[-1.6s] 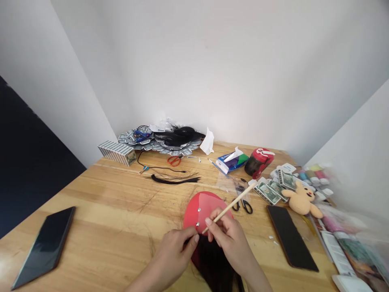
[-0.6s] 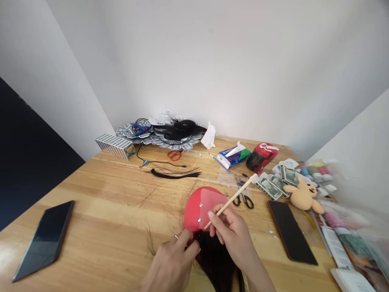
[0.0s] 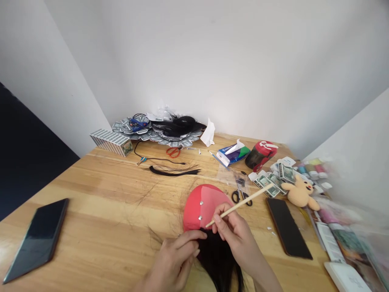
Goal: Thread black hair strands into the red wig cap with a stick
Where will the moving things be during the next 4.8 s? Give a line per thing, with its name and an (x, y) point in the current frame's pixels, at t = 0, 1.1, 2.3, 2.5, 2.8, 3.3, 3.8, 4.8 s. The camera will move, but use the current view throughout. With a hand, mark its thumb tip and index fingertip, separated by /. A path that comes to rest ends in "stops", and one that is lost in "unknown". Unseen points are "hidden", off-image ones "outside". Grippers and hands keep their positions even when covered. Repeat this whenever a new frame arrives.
wooden stick: (239, 205) (246, 216) (247, 222) (245, 219) (242, 212) (239, 208) (238, 207) (281, 233)
small bundle of black hair strands: (156, 238) (186, 233) (187, 229) (187, 227) (189, 228) (179, 239) (178, 243) (190, 242)
left hand: (191, 248)/(204, 253) (185, 228)/(195, 234) (186, 224)/(194, 231) (188, 223)/(194, 232) (190, 224)/(196, 233) (193, 228)/(200, 238) (192, 232)/(201, 240) (188, 237)/(192, 251)
right hand: (213, 212)/(214, 223) (211, 217)/(215, 229) (209, 219)/(211, 233) (209, 217)/(212, 232) (210, 212)/(216, 230) (211, 210)/(218, 230) (211, 209)/(219, 231) (221, 213)/(218, 230)

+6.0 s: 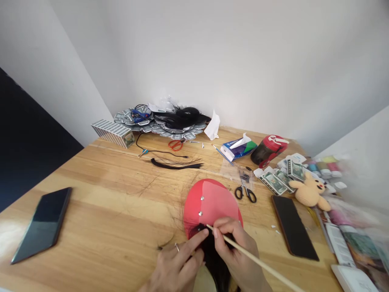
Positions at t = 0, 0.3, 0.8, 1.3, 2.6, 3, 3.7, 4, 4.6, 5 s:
wooden stick: (253, 259) (251, 256) (246, 253) (250, 254) (253, 213) (252, 212) (249, 207) (247, 206) (252, 212) (256, 219)
small bundle of black hair strands: (164, 245) (162, 246) (161, 244) (160, 245) (187, 247) (191, 238) (155, 251) (157, 242) (158, 240) (175, 250)
left hand: (196, 257)/(203, 256) (198, 254)/(203, 254) (198, 251)/(203, 252) (198, 253)/(203, 253) (200, 236)/(198, 255) (200, 225)/(199, 243) (195, 232)/(199, 246) (182, 248)/(198, 250) (191, 245)/(203, 250) (191, 237)/(201, 243)
right hand: (217, 228)/(218, 237) (216, 227)/(216, 237) (216, 226)/(215, 238) (216, 225)/(215, 236) (214, 210)/(217, 226) (215, 210)/(217, 225) (215, 207)/(216, 222) (216, 207)/(217, 221) (218, 210)/(218, 224) (218, 213)/(216, 225)

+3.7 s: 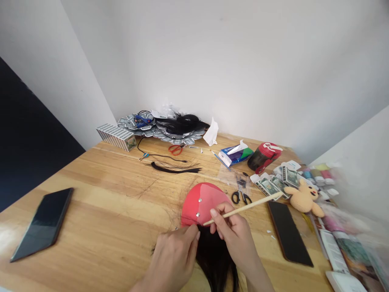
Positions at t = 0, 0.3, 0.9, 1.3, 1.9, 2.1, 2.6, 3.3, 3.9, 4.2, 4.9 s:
wooden stick: (243, 208) (241, 207) (245, 213) (249, 220) (248, 216) (248, 218) (246, 217) (236, 205) (235, 204) (234, 203) (238, 208)
small bundle of black hair strands: (153, 250) (155, 242) (156, 239) (172, 249) (179, 231) (180, 236) (181, 240) (167, 245) (167, 249) (168, 251) (190, 258)
left hand: (192, 233)/(196, 246) (179, 248)/(194, 251) (188, 245)/(200, 250) (188, 237)/(198, 243) (180, 226)/(188, 230) (180, 231)/(190, 237) (181, 235)/(192, 240) (180, 235)/(189, 243) (183, 235)/(192, 244) (183, 240)/(192, 246) (188, 253)/(191, 263)

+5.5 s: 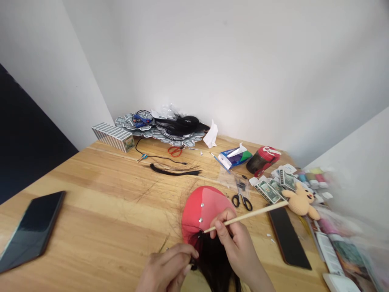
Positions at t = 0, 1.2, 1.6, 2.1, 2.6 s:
wooden stick: (246, 217) (244, 216) (243, 215) (238, 209) (238, 208)
small bundle of black hair strands: (193, 263) (188, 261) (187, 259) (187, 255) (189, 258)
left hand: (189, 262)/(196, 268) (183, 256)/(193, 263) (181, 254)/(191, 262) (181, 252)/(189, 262) (183, 255)/(191, 265)
right hand: (216, 217)/(215, 233) (213, 218)/(213, 234) (213, 218)/(214, 232) (212, 212)/(217, 228) (212, 209)/(218, 231)

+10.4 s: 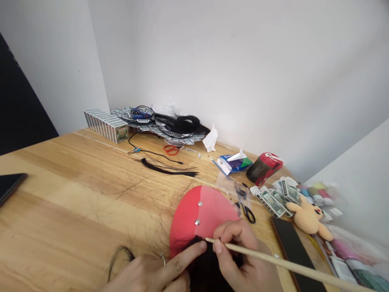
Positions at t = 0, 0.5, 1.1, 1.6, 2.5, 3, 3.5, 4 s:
wooden stick: (280, 262) (293, 250) (277, 234) (272, 229) (272, 225) (278, 228) (294, 241) (296, 257)
right hand: (222, 238)/(222, 249) (220, 234)/(218, 245) (220, 229)/(220, 244) (219, 228)/(221, 242) (219, 225)/(219, 237) (221, 229)/(220, 239) (219, 232)/(220, 246) (222, 233)/(222, 247)

